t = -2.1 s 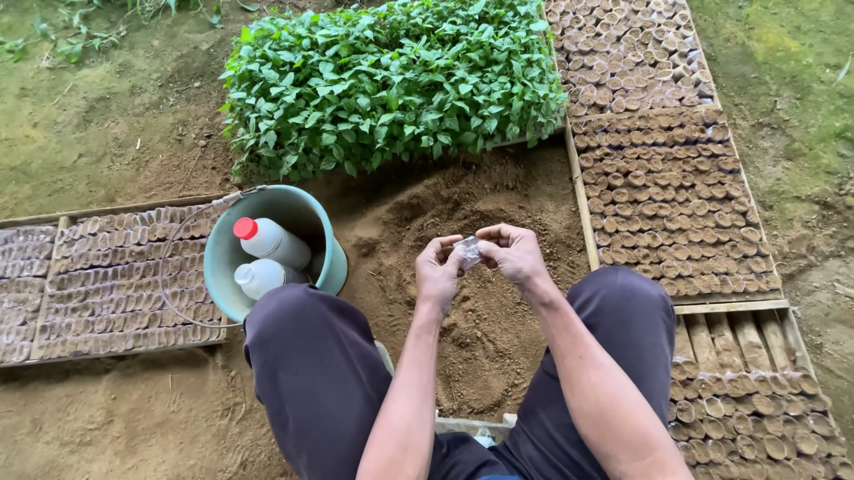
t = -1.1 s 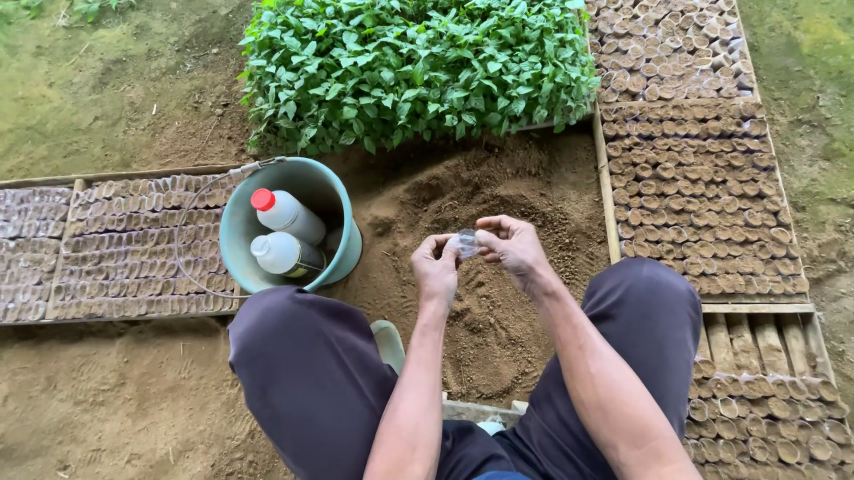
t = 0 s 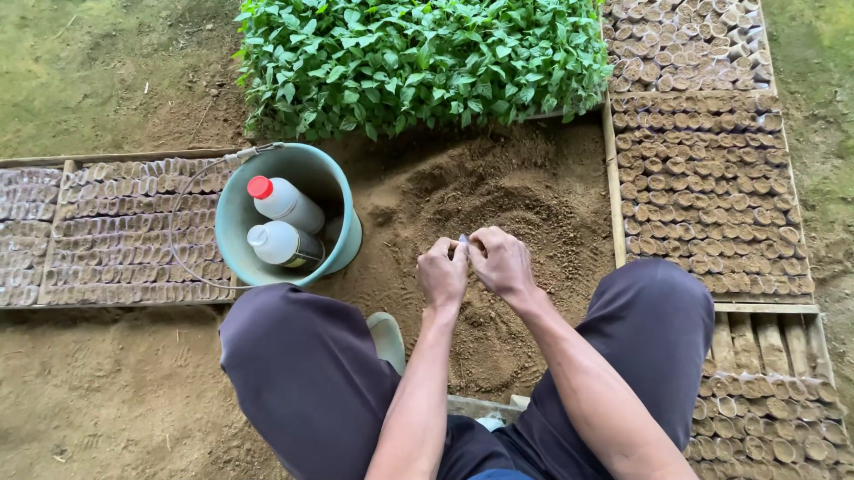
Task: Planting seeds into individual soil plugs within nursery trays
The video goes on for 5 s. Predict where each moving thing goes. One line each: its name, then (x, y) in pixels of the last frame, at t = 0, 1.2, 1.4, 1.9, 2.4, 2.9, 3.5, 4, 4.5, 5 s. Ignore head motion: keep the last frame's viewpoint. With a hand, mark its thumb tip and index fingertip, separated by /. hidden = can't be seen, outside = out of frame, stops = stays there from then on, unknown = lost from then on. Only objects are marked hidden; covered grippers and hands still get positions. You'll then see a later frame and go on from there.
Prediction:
small clear plastic seedling bag: (463, 243) (463, 250) (462, 249) (453, 245) (438, 257) (431, 257) (439, 259) (453, 259) stops
left hand: (465, 246)/(467, 250) (451, 248)/(454, 249) (446, 253)/(449, 246) (455, 254)/(447, 245) (431, 262)/(434, 261) (425, 263)/(427, 261) (433, 262)/(436, 262) (447, 263)/(452, 262) stops
right hand: (471, 247)/(470, 245) (471, 249)/(469, 244) (473, 246)/(470, 242) (461, 252)/(457, 249) (466, 258)/(475, 245) (440, 289)/(441, 266) (458, 251)/(459, 248) (456, 245)/(452, 246) (458, 248)/(453, 249) (464, 260)/(456, 256)

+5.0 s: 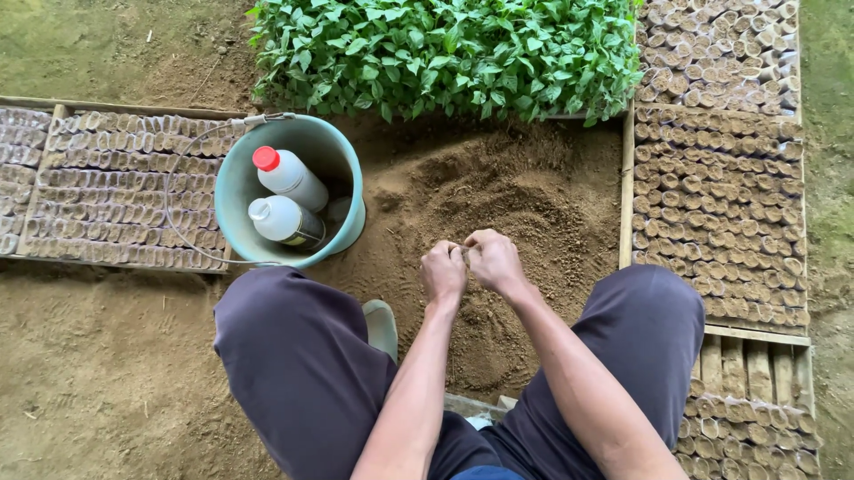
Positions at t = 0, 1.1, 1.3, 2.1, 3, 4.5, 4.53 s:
small clear plastic seedling bag: (463, 251) (453, 254) (450, 250) (443, 254) (461, 253) (470, 252) (470, 252)
left hand: (459, 253)/(464, 254) (448, 240)/(456, 235) (445, 238)/(452, 233) (432, 245)/(441, 238) (449, 246)/(456, 238) (462, 246)/(462, 235) (462, 246)/(462, 235)
right hand: (470, 253)/(462, 248) (462, 259)/(457, 254) (456, 261)/(454, 258) (468, 223)/(473, 207) (457, 257)/(457, 255) (490, 240)/(480, 237) (490, 240)/(480, 238)

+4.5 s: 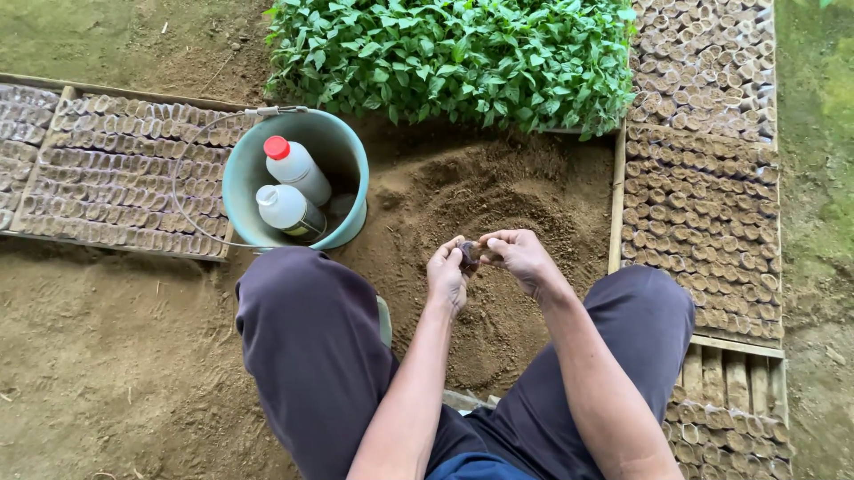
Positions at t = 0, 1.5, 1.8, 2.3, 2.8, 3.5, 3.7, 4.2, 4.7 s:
small clear plastic seedling bag: (468, 253) (466, 261) (451, 263) (446, 257) (451, 250) (457, 245) (456, 248) (453, 253) (440, 251)
left hand: (460, 247)/(461, 237) (458, 248)/(462, 244) (442, 255)/(447, 252) (438, 247)/(443, 245) (437, 243)/(445, 235) (442, 241)/(448, 232) (441, 241)/(447, 231) (438, 243)/(445, 235) (429, 244)/(437, 239)
right hand: (489, 241)/(479, 239) (473, 264)/(477, 261) (478, 257)/(484, 255) (455, 286)/(471, 278) (468, 250)/(468, 245) (467, 233)/(459, 228) (469, 235)/(459, 229) (470, 233)/(463, 223) (454, 297)/(451, 281)

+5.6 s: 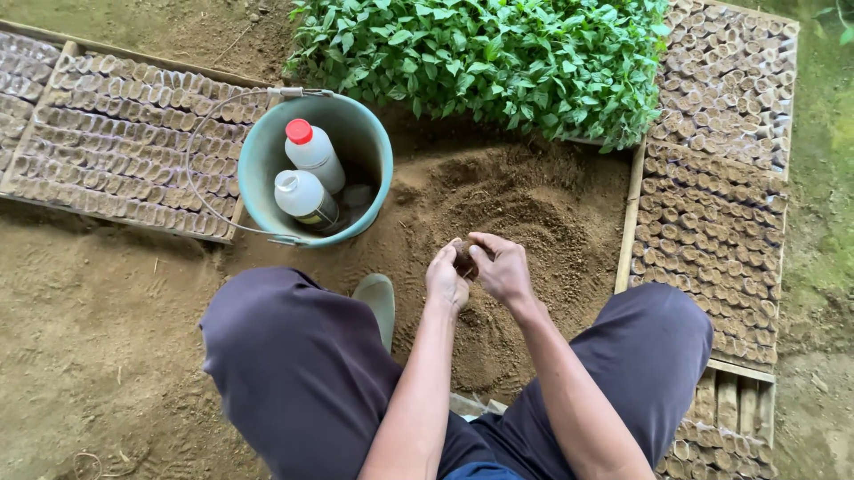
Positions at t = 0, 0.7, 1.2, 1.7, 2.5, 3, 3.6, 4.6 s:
small clear plastic seedling bag: (464, 257) (490, 256) (520, 265) (538, 278) (599, 337) (675, 400) (671, 402) (670, 405)
left hand: (451, 245)/(458, 238) (475, 245)/(483, 237) (512, 253)/(521, 246) (528, 264)/(541, 261) (594, 327)/(602, 325) (662, 379)/(669, 374) (657, 394)/(669, 395) (656, 399)/(673, 403)
right hand: (474, 249)/(469, 237) (492, 242)/(495, 237) (534, 252)/(532, 252) (574, 283)/(572, 284) (621, 336)/(621, 335) (696, 403)/(696, 399) (681, 399)/(678, 396) (678, 406)/(675, 401)

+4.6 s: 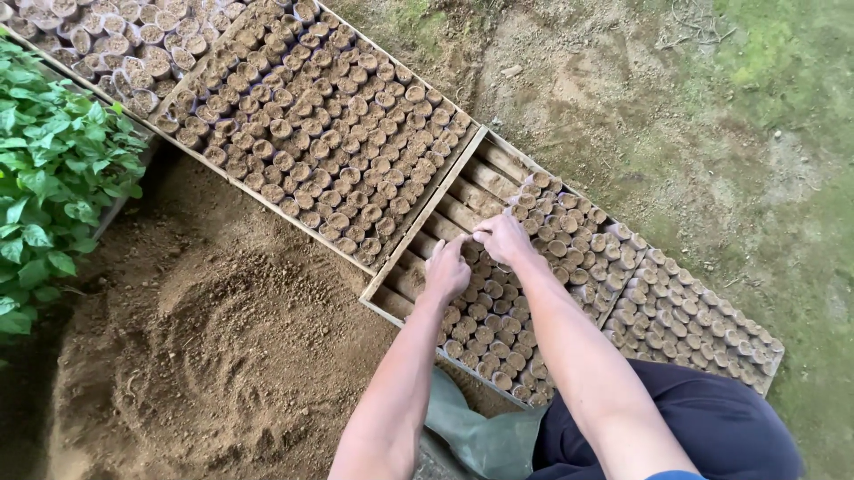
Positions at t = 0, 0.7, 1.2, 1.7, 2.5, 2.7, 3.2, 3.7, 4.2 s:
left hand: (459, 261)/(470, 240) (346, 327)/(341, 318) (204, 424)/(219, 413) (201, 458)/(215, 446) (320, 355)/(328, 356) (383, 338)/(388, 336) (407, 340)/(411, 338) (401, 342)/(406, 341) (305, 355)/(307, 351)
right hand: (474, 239)/(470, 237) (370, 267)/(369, 266) (247, 390)/(265, 382) (271, 422)/(253, 401) (354, 306)/(349, 301) (446, 247)/(441, 239) (485, 234)/(483, 226) (478, 232)/(477, 224) (325, 302)/(322, 295)

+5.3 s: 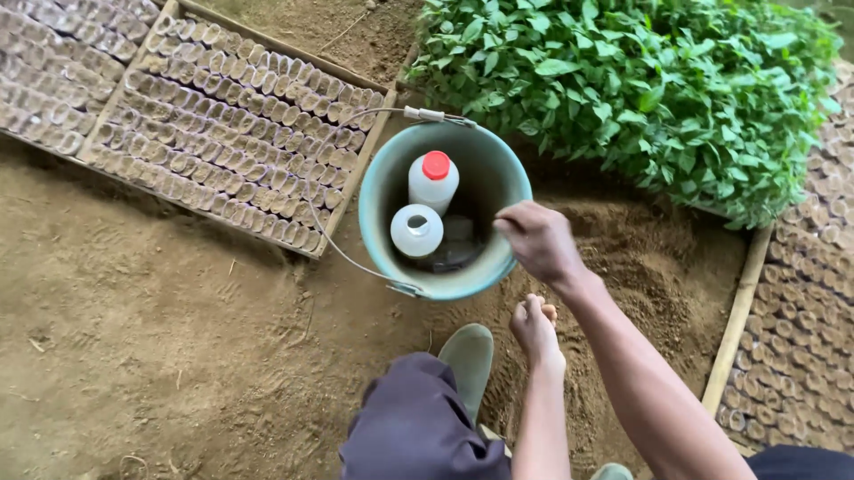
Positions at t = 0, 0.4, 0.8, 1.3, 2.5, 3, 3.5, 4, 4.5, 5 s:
small clear plastic seedling bag: hidden hidden hidden (500, 218) (629, 319) (667, 332) (661, 333) (634, 318) (600, 308) (557, 304)
left hand: (532, 297)/(547, 302) (508, 284)/(515, 282) (515, 280)/(527, 286) (514, 276)/(524, 283) (610, 301)/(609, 310) (653, 350)/(649, 317) (641, 335)/(645, 337) (630, 330)/(632, 333) (589, 316)/(590, 316) (548, 307)/(550, 306)
right hand: (497, 222)/(495, 219) (462, 232)/(462, 231) (474, 218)/(471, 219) (497, 226)/(498, 242) (647, 333)/(643, 333) (665, 349)/(656, 343) (677, 344)/(666, 342) (648, 331)/(635, 330) (606, 318)/(599, 316) (602, 291)/(603, 285)

